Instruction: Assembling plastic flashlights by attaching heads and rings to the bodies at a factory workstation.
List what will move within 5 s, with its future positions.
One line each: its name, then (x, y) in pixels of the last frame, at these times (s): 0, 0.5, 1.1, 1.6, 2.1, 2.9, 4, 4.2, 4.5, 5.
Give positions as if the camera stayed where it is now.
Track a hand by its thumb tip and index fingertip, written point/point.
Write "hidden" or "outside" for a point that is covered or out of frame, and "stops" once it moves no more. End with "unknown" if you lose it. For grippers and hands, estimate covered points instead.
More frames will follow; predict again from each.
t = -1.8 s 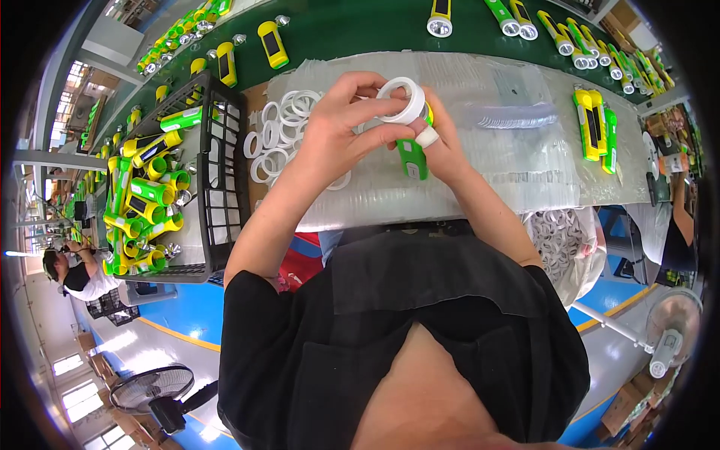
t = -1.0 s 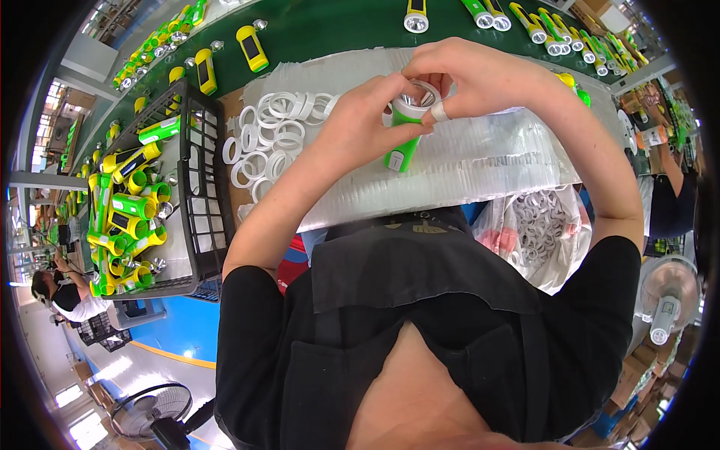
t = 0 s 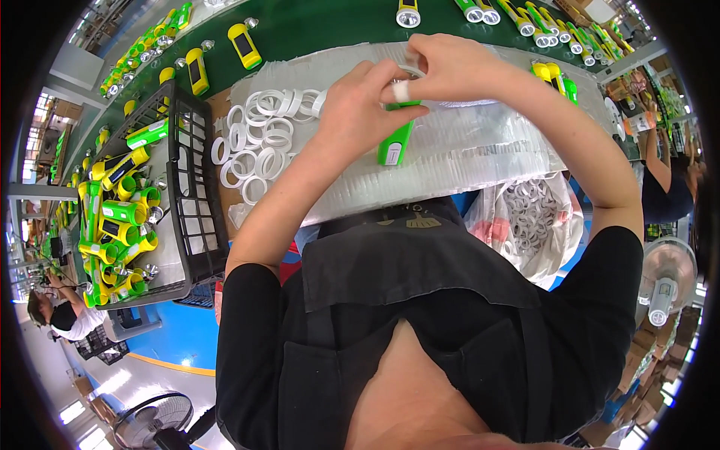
green and yellow flashlight: (395, 135) (394, 131) (403, 212) outside (413, 21) stops
green and yellow flashlight: (542, 74) (542, 74) (542, 74) (542, 77) (549, 80) (429, 180) (471, 172) (464, 173) (450, 175) (425, 181)
white plastic ring: (405, 81) (402, 79) (377, 187) outside (424, 15) stops
left hand: (418, 108)/(402, 80) (414, 103)/(398, 75) (422, 216)/(440, 174) outside (454, 46)/(443, 39) (421, 123)/(430, 113) (421, 144)/(427, 117) (445, 140)/(460, 110) (431, 146)/(447, 121) (408, 155)/(420, 131)
right hand: (407, 90)/(438, 72) (390, 88)/(392, 51) (402, 250)/(378, 232) (524, 70)/(541, 64) (537, 73)/(557, 63) (401, 147)/(386, 123) (484, 131)/(461, 117) (459, 140)/(443, 123) (442, 145)/(422, 131) (417, 153)/(391, 137)

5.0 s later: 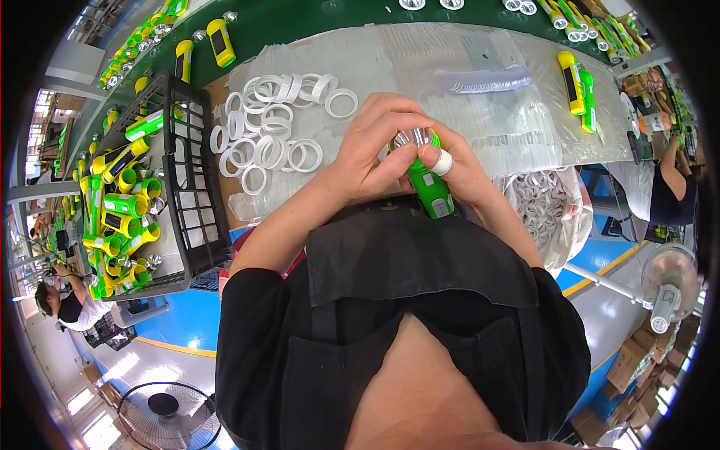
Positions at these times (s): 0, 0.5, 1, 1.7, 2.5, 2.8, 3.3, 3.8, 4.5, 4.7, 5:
green and yellow flashlight: (429, 178) (414, 173) (408, 109) (412, 104) (421, 111) (419, 111) (421, 117) (421, 123) (475, 156) (441, 55) outside
white plastic ring: (341, 103) (341, 103) (341, 101) (394, 67) (427, 76) (429, 74) (439, 68) (437, 73) (448, 96) (395, 18) outside
left hand: (412, 147)/(426, 121) (407, 135)/(433, 110) (345, 117)/(370, 92) (395, 108)/(398, 71) (433, 110)/(427, 73) (436, 108)/(432, 73) (448, 97)/(441, 64) (447, 94)/(441, 64) (439, 151)/(465, 128) (402, 17)/(408, 10) outside
right hand: (421, 145)/(395, 126) (412, 128)/(390, 117) (400, 84)/(393, 65) (395, 87)/(384, 57) (442, 91)/(428, 61) (447, 93)/(445, 69) (435, 73)/(462, 49) (431, 91)/(413, 33) (428, 220)/(408, 197) (451, 74)/(453, 67) (558, 67)/(572, 67)

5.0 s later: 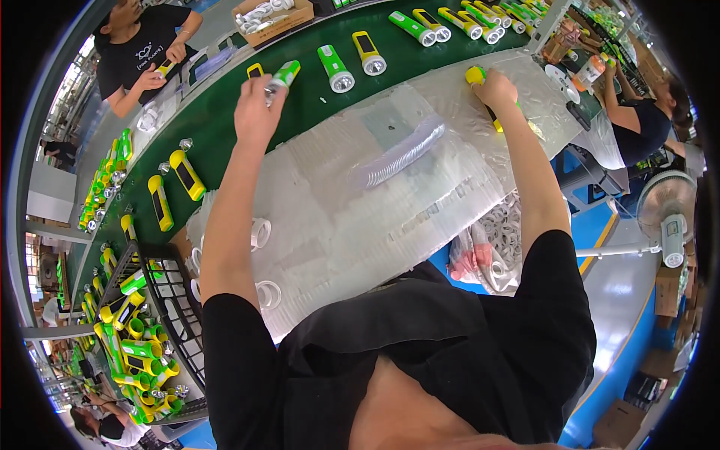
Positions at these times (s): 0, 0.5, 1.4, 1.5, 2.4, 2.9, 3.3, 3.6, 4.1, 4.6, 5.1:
green and yellow flashlight: (282, 80) (276, 127) stops
green and yellow flashlight: (486, 96) (457, 113) (355, 289) (369, 276) (339, 301) (299, 267) (304, 243) (310, 245) (315, 253) (326, 249) (333, 241)
white plastic ring: (270, 94) (273, 142) stops
white plastic ring: (261, 231) (261, 231) (261, 231) (261, 231) (261, 231) (258, 219) (255, 209) (286, 205) (318, 199) (338, 199) (345, 186)
left hand: (284, 86)/(269, 73) (364, 130)/(370, 128) (339, 209)/(366, 194) (351, 184)/(349, 157) (329, 253)/(345, 221) (272, 231)/(266, 206) (261, 231)/(255, 216) (302, 229)/(288, 207) (327, 231)/(314, 201) (359, 221)/(334, 197) (359, 211)/(342, 186)
right hand: (474, 85)/(488, 77) (438, 102)/(451, 70) (360, 216)/(344, 206) (377, 206)/(357, 195) (340, 244)/(328, 229) (312, 206)/(294, 191) (300, 204)/(291, 183) (297, 209)/(287, 189) (335, 210)/(315, 181) (356, 208)/(333, 183) (360, 200)/(353, 164)

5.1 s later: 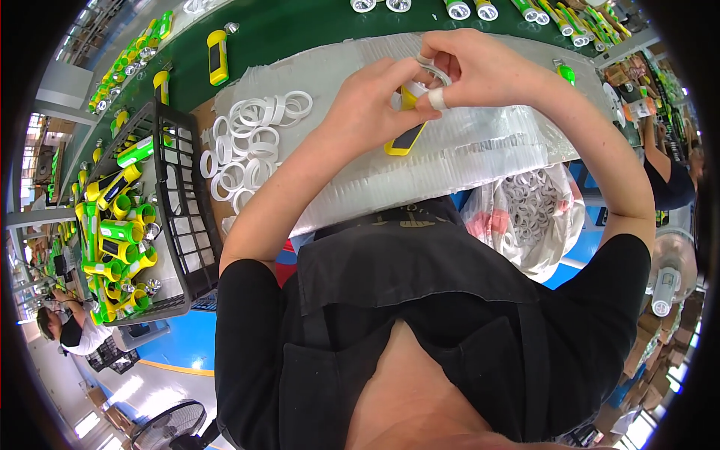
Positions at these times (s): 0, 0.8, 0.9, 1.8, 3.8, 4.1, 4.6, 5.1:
green and yellow flashlight: (408, 121) (411, 122) (412, 122) (410, 123) (338, 10) stops
green and yellow flashlight: (566, 74) (566, 74) (566, 74) (566, 74) (445, 97) (404, 129) (437, 159) (450, 161)
white plastic ring: (428, 81) (431, 71) (431, 72) (427, 66) (338, 18) stops
left hand: (430, 112)/(424, 80) (434, 102)/(424, 76) (432, 101)/(423, 74) (435, 106)/(422, 75) (403, 47)/(416, 68) (390, 83)/(393, 79) (429, 88)/(434, 78) (430, 97)/(428, 71)
right hand: (438, 99)/(439, 67) (421, 86)/(449, 57) (422, 83)/(455, 58) (434, 80)/(446, 54) (423, 105)/(452, 61) (394, 138)/(398, 99) (454, 110)/(423, 102) (461, 117)/(436, 106)

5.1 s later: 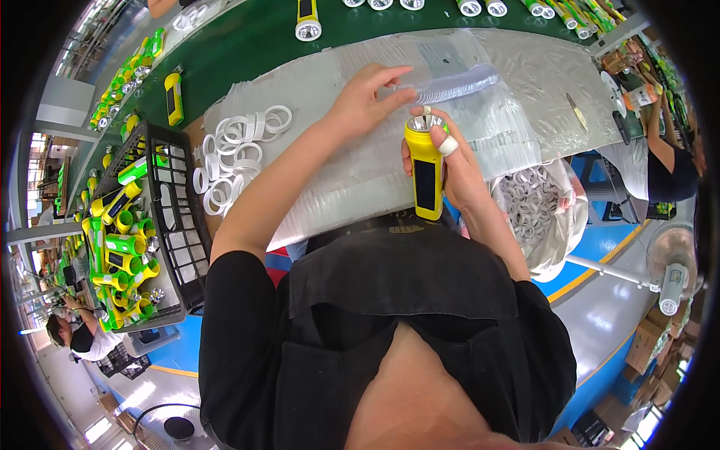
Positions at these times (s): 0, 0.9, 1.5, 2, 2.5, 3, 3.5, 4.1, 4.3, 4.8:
green and yellow flashlight: (426, 168) (362, 198) (346, 179) (332, 179) (309, 160) (310, 157) (302, 134) (381, 141) (384, 135) (395, 141)
left hand: (408, 101)/(406, 74) (358, 156)/(376, 139) (371, 144)/(386, 111) (362, 140)/(372, 101) (339, 120)/(354, 86) (313, 103)/(332, 76) (338, 118)/(328, 74) (331, 113)/(337, 102) (329, 114)/(336, 102) (346, 115)/(343, 97)
right hand: (434, 120)/(411, 111) (369, 153)/(348, 144) (355, 173)/(350, 126) (348, 168)/(341, 123) (331, 145)/(321, 111) (333, 134)/(322, 105) (321, 145)/(329, 85) (358, 146)/(356, 108) (363, 140)/(364, 101) (376, 145)/(375, 100)

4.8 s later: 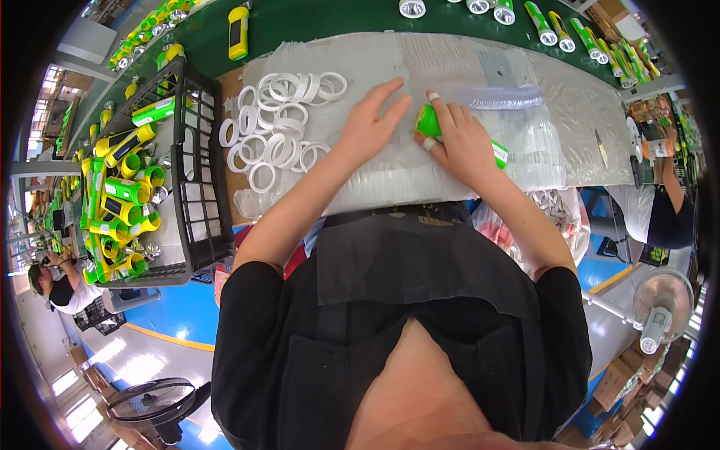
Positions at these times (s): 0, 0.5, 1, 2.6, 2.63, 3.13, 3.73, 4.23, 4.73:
green and yellow flashlight: (459, 136) (458, 141) (450, 122) (435, 173) (435, 174) (428, 181) (418, 110) (404, 103) (407, 110)
white plastic ring: (331, 85) (331, 85) (331, 85) (331, 85) (331, 85) (331, 85) (341, 68) (350, 54) (391, 65)
left hand: (404, 99)/(401, 82) (410, 95)/(407, 80) (415, 86)/(429, 99) (411, 139)/(419, 108) (414, 143)/(428, 112) (411, 149)/(429, 126) (365, 79)/(358, 42) (358, 83)/(351, 68) (402, 102)/(395, 73)
right hand: (423, 135)/(433, 92) (427, 141)/(440, 102) (431, 133)/(454, 88) (435, 135)/(414, 122) (432, 136)/(412, 123) (424, 142)/(399, 131) (431, 70)/(400, 55) (398, 72)/(387, 53) (406, 76)/(391, 57)

